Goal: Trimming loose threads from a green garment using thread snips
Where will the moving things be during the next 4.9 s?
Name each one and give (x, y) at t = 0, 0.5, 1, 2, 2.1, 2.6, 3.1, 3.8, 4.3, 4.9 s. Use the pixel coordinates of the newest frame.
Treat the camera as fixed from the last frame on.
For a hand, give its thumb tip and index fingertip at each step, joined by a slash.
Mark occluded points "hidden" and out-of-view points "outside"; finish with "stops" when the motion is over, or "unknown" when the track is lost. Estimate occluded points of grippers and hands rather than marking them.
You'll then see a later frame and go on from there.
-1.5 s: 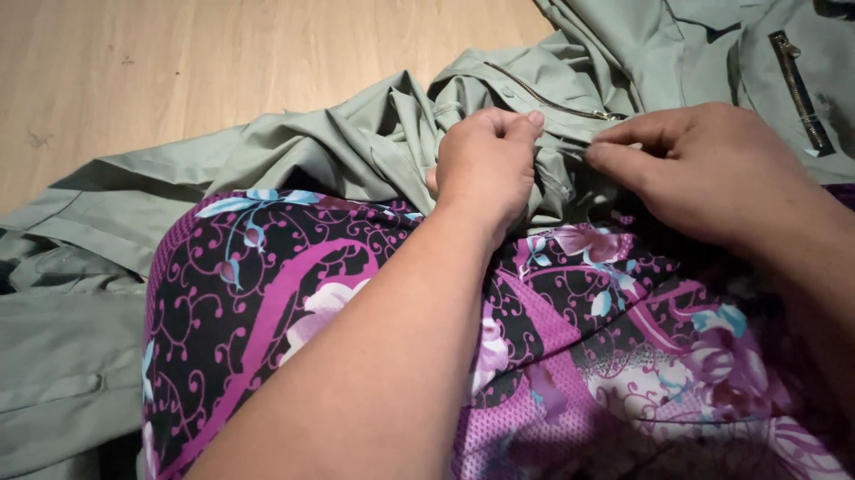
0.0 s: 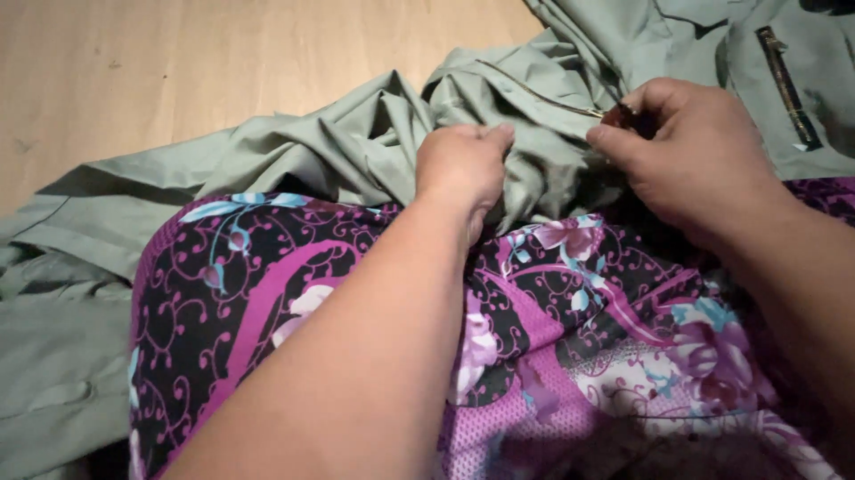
dark thread snips: (615, 117) (610, 119) (603, 119) (606, 119) (605, 119) (636, 112) (640, 90) (574, 187) (649, 87) (584, 133)
left hand: (510, 130)/(503, 156) (454, 87)/(471, 111) (513, 111)/(503, 142) (524, 149)/(524, 135) (513, 144)/(518, 145) (446, 88)/(453, 89) (530, 110)/(552, 61) (477, 92)/(463, 146) (479, 86)/(494, 78) (453, 96)/(439, 99)
right hand: (586, 134)/(600, 143) (585, 157)/(592, 148) (575, 155)/(587, 152) (601, 147)/(600, 145) (600, 149)/(595, 149) (604, 123)/(624, 146) (603, 110)/(599, 108) (540, 224)/(537, 218) (600, 106)/(603, 91) (585, 148)/(574, 142)

